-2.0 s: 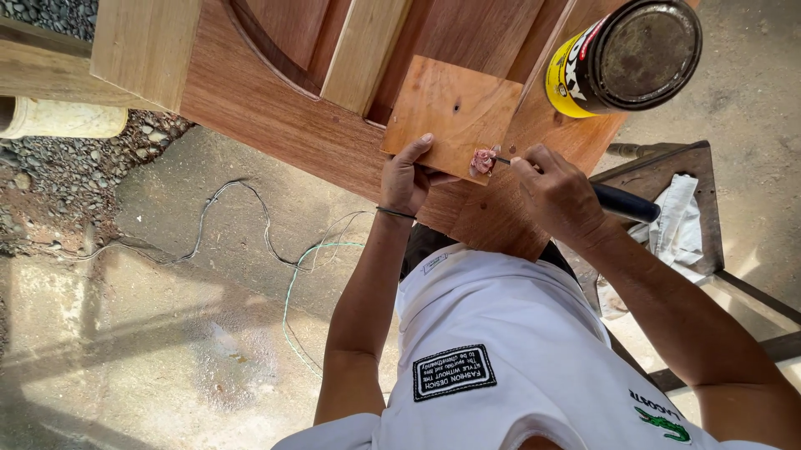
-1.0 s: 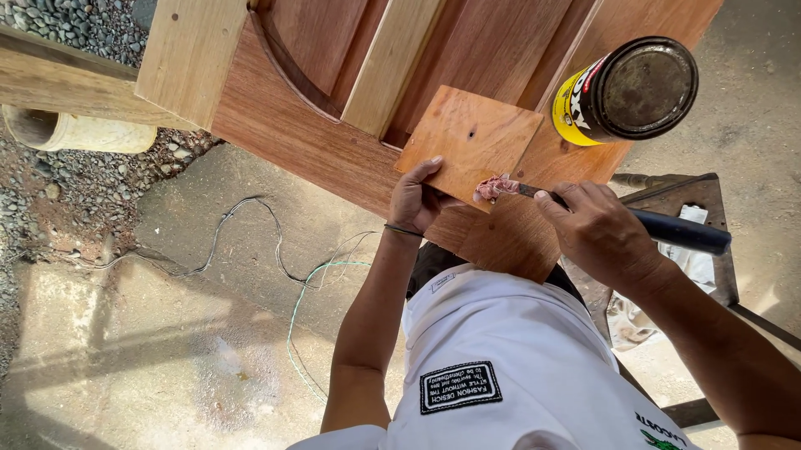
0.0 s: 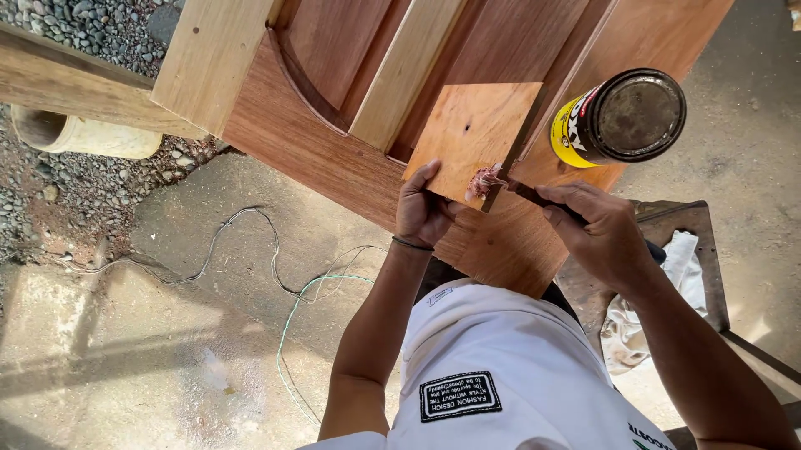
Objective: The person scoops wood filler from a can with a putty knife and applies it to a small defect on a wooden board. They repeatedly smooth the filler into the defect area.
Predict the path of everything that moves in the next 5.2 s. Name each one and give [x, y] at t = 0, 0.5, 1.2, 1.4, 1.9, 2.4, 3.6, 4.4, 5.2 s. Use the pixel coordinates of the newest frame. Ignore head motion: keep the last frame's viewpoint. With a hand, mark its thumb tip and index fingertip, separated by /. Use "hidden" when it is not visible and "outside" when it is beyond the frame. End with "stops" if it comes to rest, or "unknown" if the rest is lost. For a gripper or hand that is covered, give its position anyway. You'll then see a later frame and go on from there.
small square wooden board: [473, 141] [466, 140] [469, 145] [466, 152] [459, 159] [462, 163] [460, 157] [463, 156] [471, 155]
putty knife with dark blue handle: [579, 217] [593, 220] [595, 217] [577, 220] [567, 230] [576, 238] [582, 250] [552, 229] [529, 234]
right hand: [543, 205]/[535, 194] [551, 204]/[540, 195] [548, 201]/[528, 187] [537, 206]/[521, 187] [531, 219]/[514, 197] [537, 227]/[522, 209] [542, 237]/[521, 220] [527, 217]/[520, 211] [516, 213]/[505, 214]

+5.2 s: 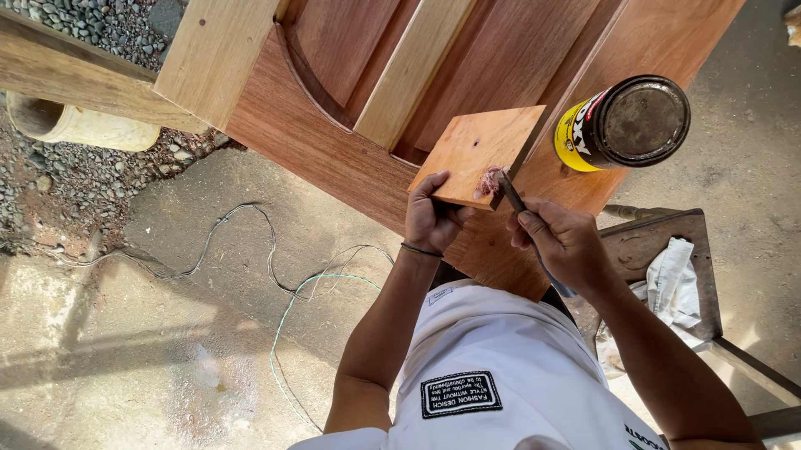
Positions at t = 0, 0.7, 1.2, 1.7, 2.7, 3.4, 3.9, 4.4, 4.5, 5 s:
small square wooden board: [477, 155] [454, 139] [458, 134] [472, 138] [460, 137] [476, 143] [482, 145] stops
putty knife with dark blue handle: [536, 235] [579, 214] [566, 223] [568, 232] [545, 244] [559, 254] [564, 265] [578, 253] [572, 254] [565, 259]
left hand: [448, 173]/[458, 176] [432, 168]/[435, 162] [453, 177]/[431, 146] [464, 188]/[455, 164] [451, 177]/[427, 144] [466, 187]/[447, 157] [467, 194]/[455, 168] stops
right hand: [523, 213]/[512, 214] [565, 204]/[556, 190] [534, 182]/[530, 174] [528, 187]/[529, 195] [516, 221]/[504, 200] [527, 213]/[516, 196] [526, 218]/[515, 212] [539, 212]/[529, 206] [534, 210]/[527, 204] [528, 208]/[521, 207]

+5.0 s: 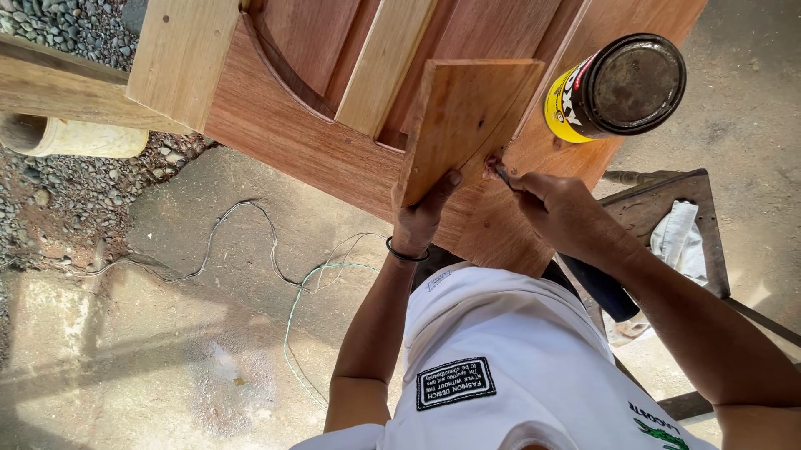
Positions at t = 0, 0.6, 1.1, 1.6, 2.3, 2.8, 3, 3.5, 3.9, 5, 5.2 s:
small square wooden board: [469, 125] [466, 118] [457, 116] [446, 124] [463, 120] [464, 122] [465, 119] [466, 118] [467, 115] [472, 122] [458, 118]
putty knife with dark blue handle: [561, 239] [565, 243] [576, 237] [584, 213] [598, 214] [604, 222] [594, 218] [608, 219] [611, 212] [590, 220] [576, 205]
left hand: [456, 178]/[440, 152] [457, 175]/[442, 151] [450, 167]/[429, 139] [434, 151]/[425, 143] [456, 160]/[434, 137] [460, 164]/[437, 140] [463, 162]/[439, 137] [465, 165]/[445, 140] [464, 164]/[446, 140] [463, 168]/[450, 148] [451, 155]/[431, 139]
right hand: [519, 189]/[512, 188] [516, 197]/[507, 195] [519, 196]/[511, 204] [529, 203]/[511, 183] [534, 202]/[522, 181] [539, 212]/[527, 189] [530, 205]/[520, 185] [534, 209]/[527, 192] [536, 200]/[526, 180] [525, 207]/[512, 195] [535, 184]/[530, 189]

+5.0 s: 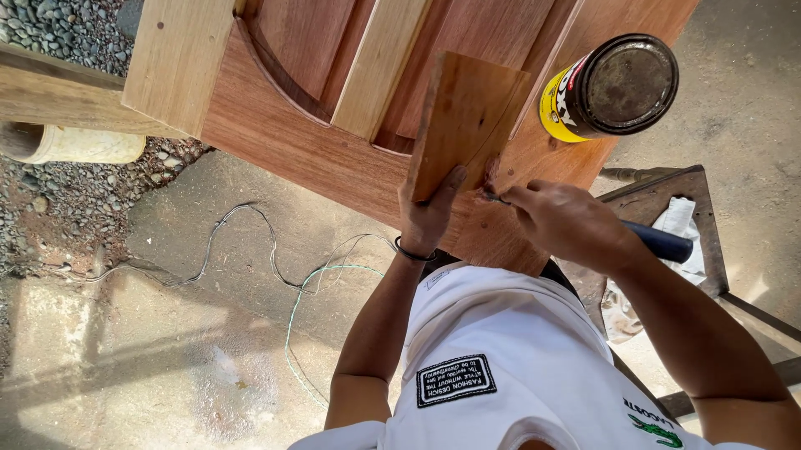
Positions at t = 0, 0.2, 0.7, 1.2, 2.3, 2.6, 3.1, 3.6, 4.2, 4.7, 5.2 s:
small square wooden board: [467, 126] [453, 123] [455, 128] [460, 125] [482, 182] stops
putty knife with dark blue handle: [586, 221] [572, 207] [607, 216] [597, 223] [608, 232] [607, 253] [603, 240] [605, 233] [584, 249] [612, 247] [609, 237]
left hand: [458, 171]/[446, 152] [447, 159]/[427, 144] [448, 159]/[425, 142] [455, 162]/[435, 143] [500, 229]/[497, 170] stops
right hand: [521, 210]/[508, 197] [530, 187]/[525, 192] [540, 201]/[532, 190] [529, 210]/[531, 199] [559, 221]/[543, 207] [563, 237]/[549, 220] [554, 224]/[546, 223] [561, 222]/[546, 214] [540, 233]/[529, 223] [562, 233]/[546, 223] [561, 218]/[551, 210]

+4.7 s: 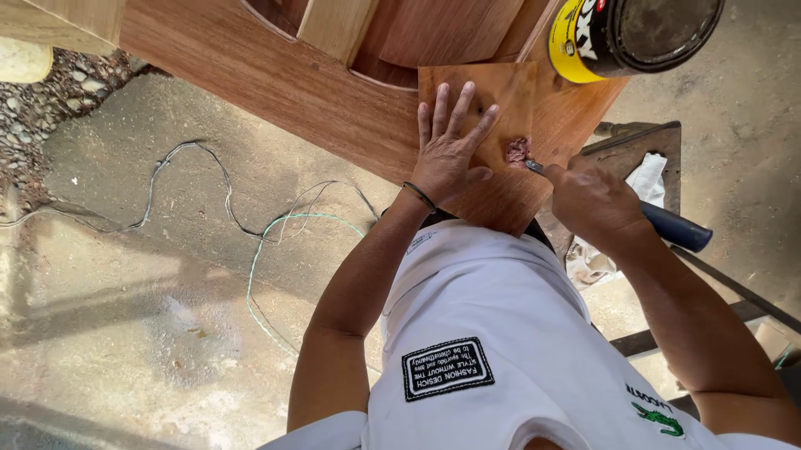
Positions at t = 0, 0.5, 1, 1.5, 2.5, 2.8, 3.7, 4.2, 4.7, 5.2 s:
small square wooden board: [477, 122] [479, 119] [480, 120] [477, 124] [481, 119] [478, 122] [493, 136] [538, 165] [544, 154] [544, 157]
putty knife with dark blue handle: [617, 201] [617, 191] [609, 198] [617, 195] [619, 191] [616, 189] [589, 211] [608, 245] [599, 236] [603, 229]
left hand: [488, 179]/[498, 108] [489, 178]/[498, 108] [490, 175]/[499, 107] [491, 173]/[498, 105] [490, 174]/[500, 107] [490, 173]/[500, 106] [541, 92]/[511, 87] [581, 174]/[600, 127] [508, 213]/[595, 141] [509, 214]/[595, 147]
right hand: [566, 185]/[548, 173] [567, 168]/[555, 158] [564, 180]/[548, 171] [567, 182]/[553, 175] [567, 182]/[553, 169] [567, 171]/[551, 159] [567, 195]/[559, 208] [591, 230]/[582, 237] [573, 223]/[577, 213] [574, 217]/[583, 209]

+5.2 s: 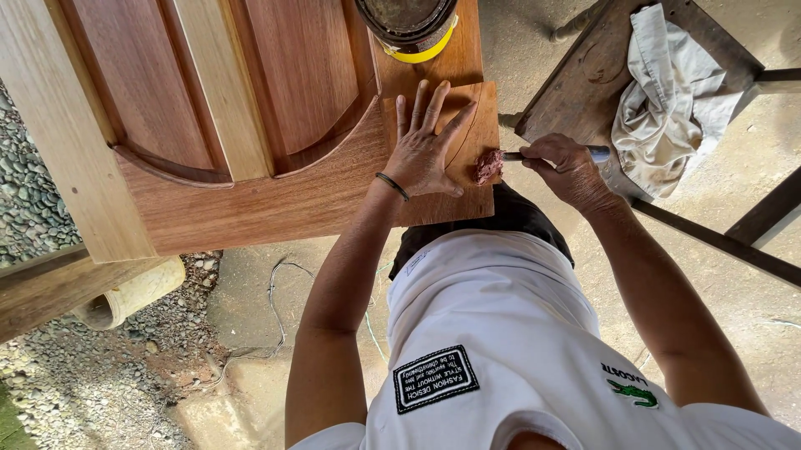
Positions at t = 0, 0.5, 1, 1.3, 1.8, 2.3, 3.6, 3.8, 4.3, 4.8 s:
putty knife with dark blue handle: [556, 155] [559, 178] [559, 176] [562, 174] [560, 161] [526, 178] [530, 167] [533, 163] [541, 165] [544, 169]
left hand: [458, 201]/[473, 104] [456, 200]/[481, 106] [466, 199]/[488, 83] [468, 197]/[488, 83] [469, 194]/[479, 72] [467, 197]/[471, 76] [466, 195]/[466, 67] stops
right hand: [523, 162]/[521, 152] [531, 170]/[526, 164] [532, 165]/[528, 165] [534, 167]/[532, 167] [549, 161]/[547, 152] [512, 155]/[513, 141] [512, 154]/[518, 151] [515, 153]/[517, 150] [514, 156]/[515, 151] [515, 161]/[514, 158]

